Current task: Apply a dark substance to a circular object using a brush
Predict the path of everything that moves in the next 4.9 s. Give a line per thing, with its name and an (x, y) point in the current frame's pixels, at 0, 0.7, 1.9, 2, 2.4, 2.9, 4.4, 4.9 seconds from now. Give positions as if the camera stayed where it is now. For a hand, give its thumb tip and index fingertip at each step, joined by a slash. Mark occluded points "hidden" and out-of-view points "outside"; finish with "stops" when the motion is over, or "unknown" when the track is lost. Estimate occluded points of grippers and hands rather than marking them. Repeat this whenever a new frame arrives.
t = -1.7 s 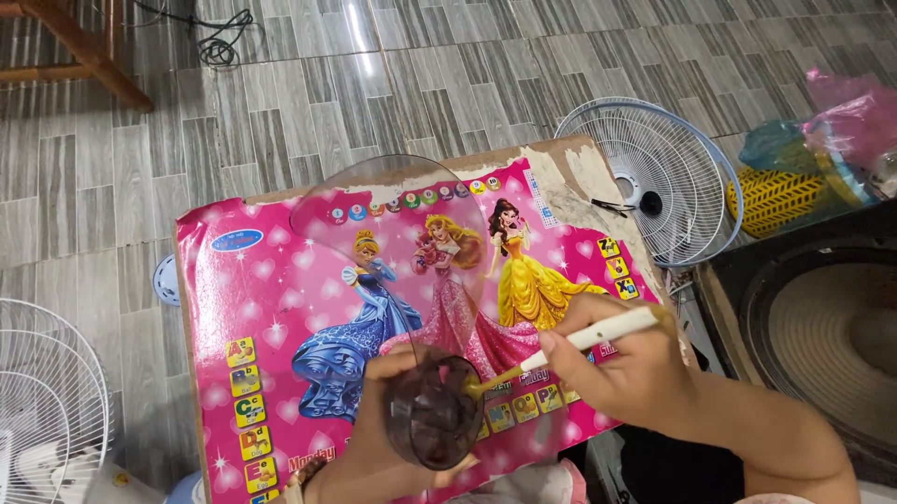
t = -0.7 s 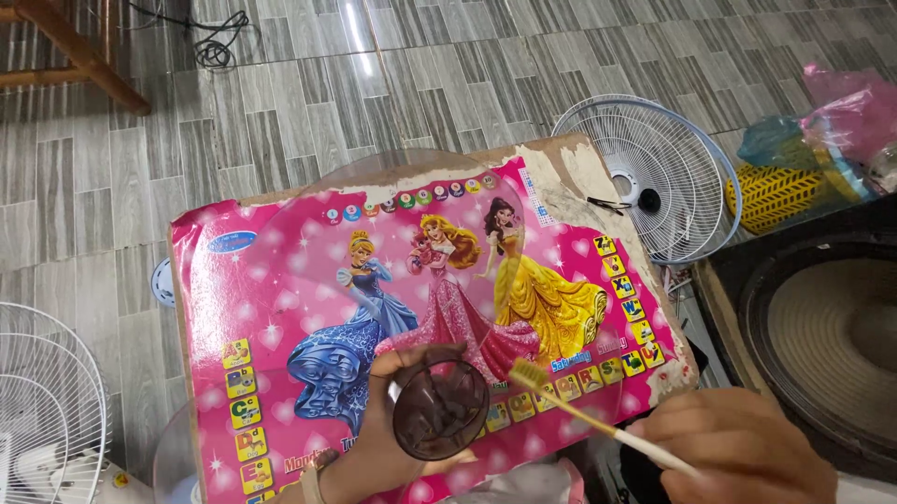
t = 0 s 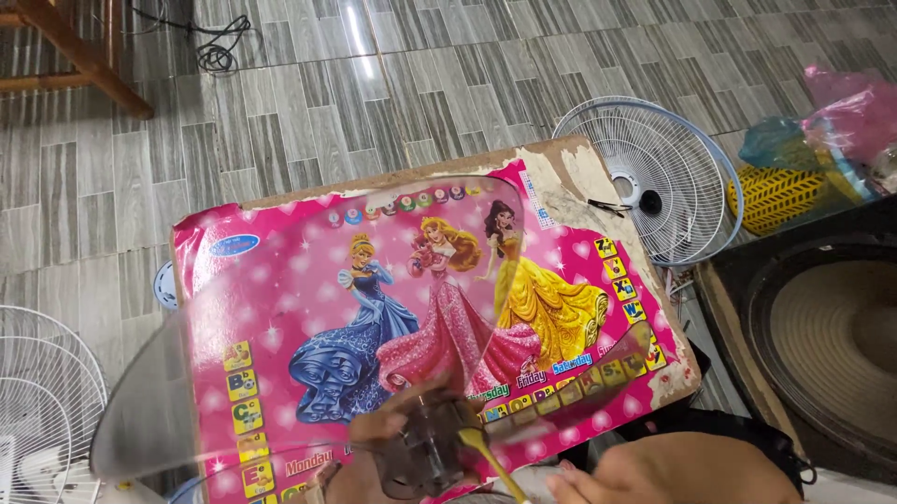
translucent fan blade with dark round hub: (428, 444) (417, 439) (423, 415) (423, 416) (410, 410) (421, 420) (417, 384) (408, 350)
white and yellow toothbrush: (507, 479) (488, 481) (511, 450) (510, 452) (520, 456) (556, 461) (641, 438) (618, 345)
left hand: (396, 423)/(448, 379) (382, 407)/(446, 369) (469, 445)/(385, 389) (469, 446)/(385, 392) (464, 446)/(381, 367) (463, 455)/(395, 380) (453, 436)/(396, 337) (440, 396)/(389, 312)
right hand: (634, 496)/(609, 491) outside/(539, 495) (547, 500)/(536, 476) (546, 497)/(532, 477) outside/(560, 493) outside/(607, 498) (626, 447)/(611, 411) unknown

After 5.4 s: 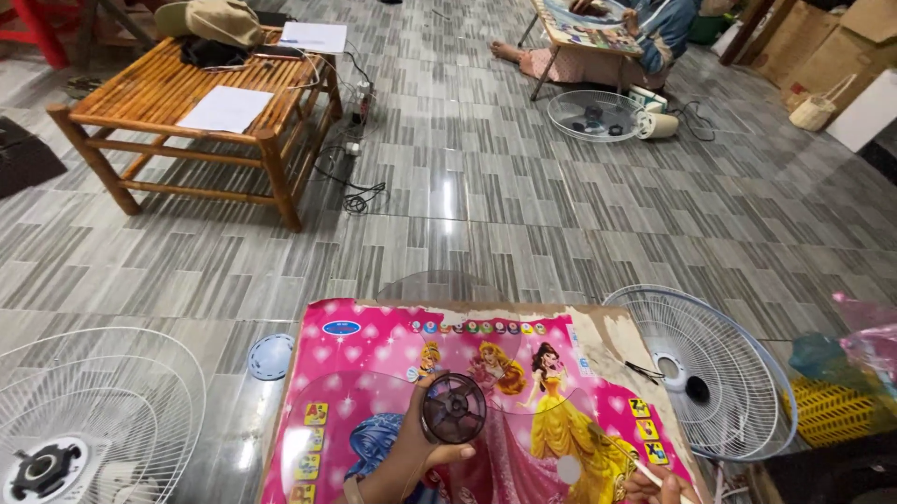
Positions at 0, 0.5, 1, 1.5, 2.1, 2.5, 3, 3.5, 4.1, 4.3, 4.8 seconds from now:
translucent fan blade with dark round hub: (453, 407) (458, 412) (460, 412) (465, 427) (463, 436) (460, 432) (456, 425) (464, 430) (471, 444) (465, 448) (469, 452)
white and yellow toothbrush: (656, 479) (658, 480) (666, 489) (674, 499) outside outside outside outside outside outside (596, 501)
left hand: (474, 458)/(445, 378) (479, 460)/(451, 374) (478, 460)/(449, 373) (486, 478)/(459, 388) (485, 486)/(454, 394) (486, 480)/(451, 391) (480, 473)/(446, 388) (494, 478)/(450, 386) outside/(456, 403) stops

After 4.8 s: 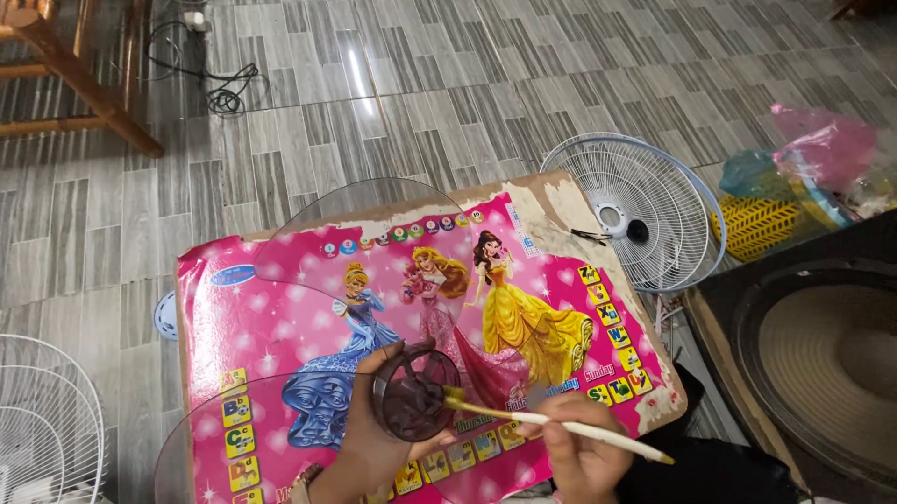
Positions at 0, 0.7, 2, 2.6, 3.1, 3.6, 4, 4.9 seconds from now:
translucent fan blade with dark round hub: (416, 393) (411, 388) (415, 392) (420, 408) (423, 415) (435, 432) (418, 417) (413, 421)
white and yellow toothbrush: (554, 423) (535, 403) (533, 449) (599, 437) (536, 455) (601, 463) (609, 501) (496, 491)
left hand: (453, 441)/(394, 349) (446, 432)/(394, 350) (449, 435)/(395, 354) (453, 451)/(402, 362) (457, 456)/(407, 365) (460, 477)/(428, 382) (445, 484)/(408, 367) (409, 414)/(421, 365)
right hand: (553, 429)/(558, 416) (530, 398)/(536, 389) (514, 437)/(527, 436) (598, 448)/(606, 428) (533, 487)/(530, 450) (593, 470)/(580, 456) outside outside

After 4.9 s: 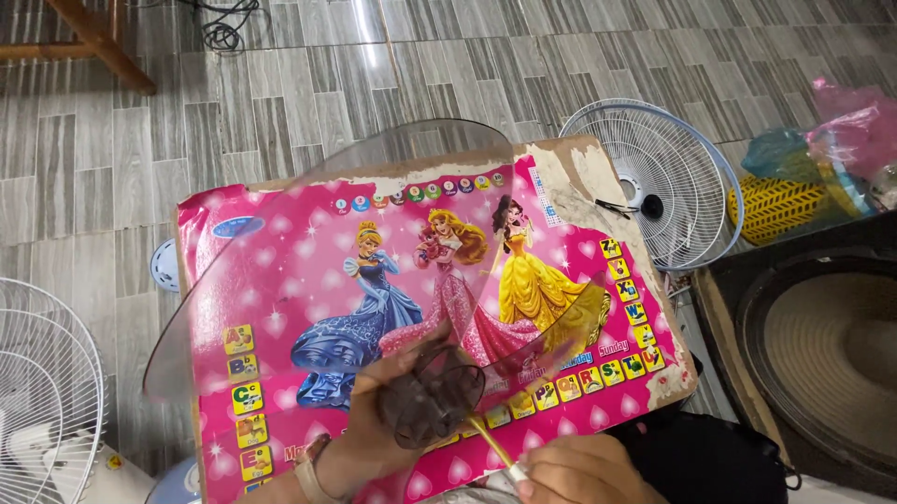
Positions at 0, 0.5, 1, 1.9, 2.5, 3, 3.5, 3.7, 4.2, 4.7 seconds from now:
translucent fan blade with dark round hub: (430, 396) (434, 401) (450, 401) (450, 416) (419, 406) (404, 410) (423, 369) (428, 372) (439, 380) (430, 395)
white and yellow toothbrush: (513, 469) (556, 453) (573, 453) (544, 473) (688, 495) (653, 492) (623, 488) (627, 446) (585, 398) (587, 380)
left hand: (427, 389)/(440, 339) (474, 446)/(407, 358) (484, 454)/(430, 352) (477, 452)/(438, 369) (396, 364)/(453, 337) (372, 366)/(431, 340) (461, 432)/(408, 316) (464, 446)/(413, 318) (467, 448)/(425, 326) (474, 431)/(411, 353)
right hand: (521, 495)/(529, 485) (585, 486)/(567, 459) (586, 478)/(568, 455) (557, 498)/(554, 489) (710, 498)/(697, 496) unknown

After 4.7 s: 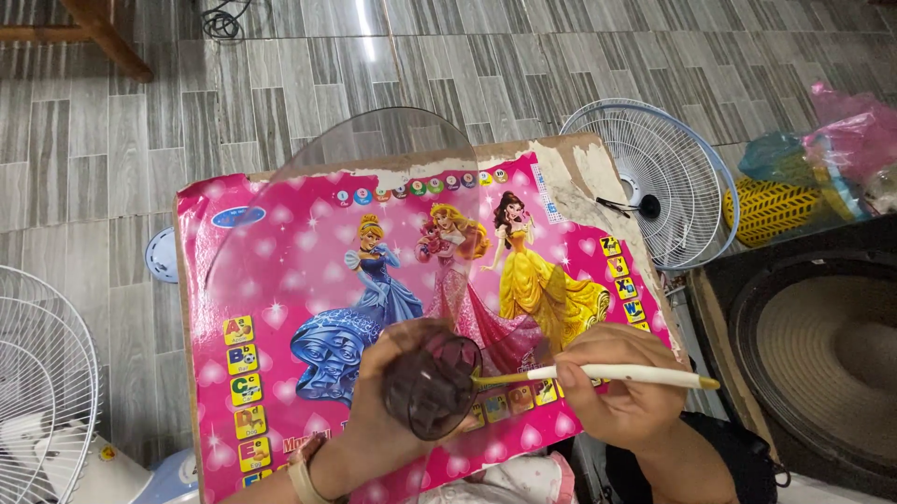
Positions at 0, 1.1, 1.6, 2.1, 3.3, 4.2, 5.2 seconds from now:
translucent fan blade with dark round hub: (432, 385) (444, 393) (439, 397) (439, 390) (436, 408) (428, 392) (441, 386)
white and yellow toothbrush: (589, 371) (520, 465) (526, 462) (521, 466) (553, 471) (504, 477) (600, 456)
left hand: (474, 421)/(414, 343) (466, 426)/(416, 361) (461, 423)/(398, 372) (469, 425)/(405, 361) (396, 399)/(436, 337) (462, 426)/(386, 373) (482, 415)/(414, 349)
right hand: (562, 363)/(566, 360) outside/(543, 479) (562, 501)/(568, 482) (551, 484)/(548, 465) outside/(592, 490) (526, 503)/(527, 483) (620, 477)/(599, 455)

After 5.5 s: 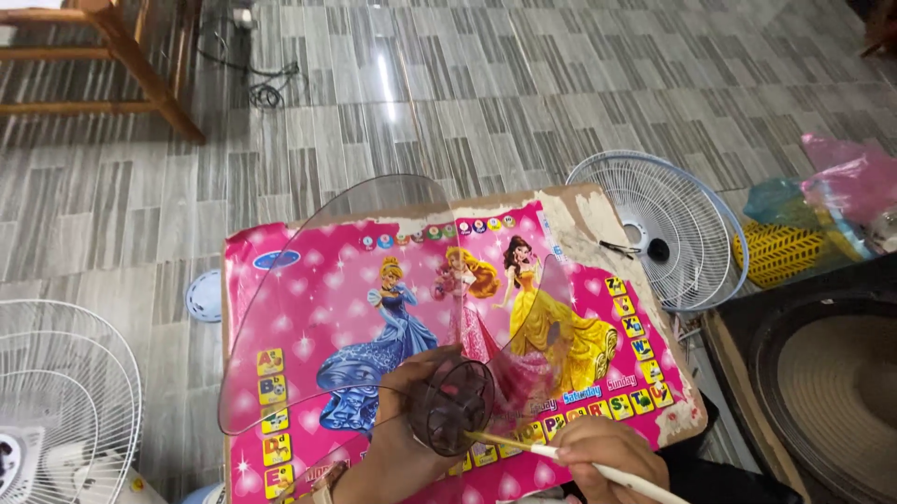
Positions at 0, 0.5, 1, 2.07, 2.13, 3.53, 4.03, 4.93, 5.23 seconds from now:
translucent fan blade with dark round hub: (451, 405) (452, 404) (444, 381) (428, 329) (430, 329) (439, 301) (440, 331) (453, 344) (446, 345)
white and yellow toothbrush: (575, 461) (578, 467) (742, 452) hidden hidden (658, 287) (544, 312) (556, 309) (554, 319)
left hand: (482, 435)/(429, 372) (491, 444)/(433, 369) (474, 419)/(420, 346) (453, 364)/(412, 303) (453, 363)/(412, 302) (464, 341)/(418, 275) (437, 343)/(406, 295) (423, 322)/(461, 301) (411, 315)/(460, 297)
right hand: (569, 463)/(565, 457) (598, 489)/(596, 468) (759, 467)/(748, 442) unknown

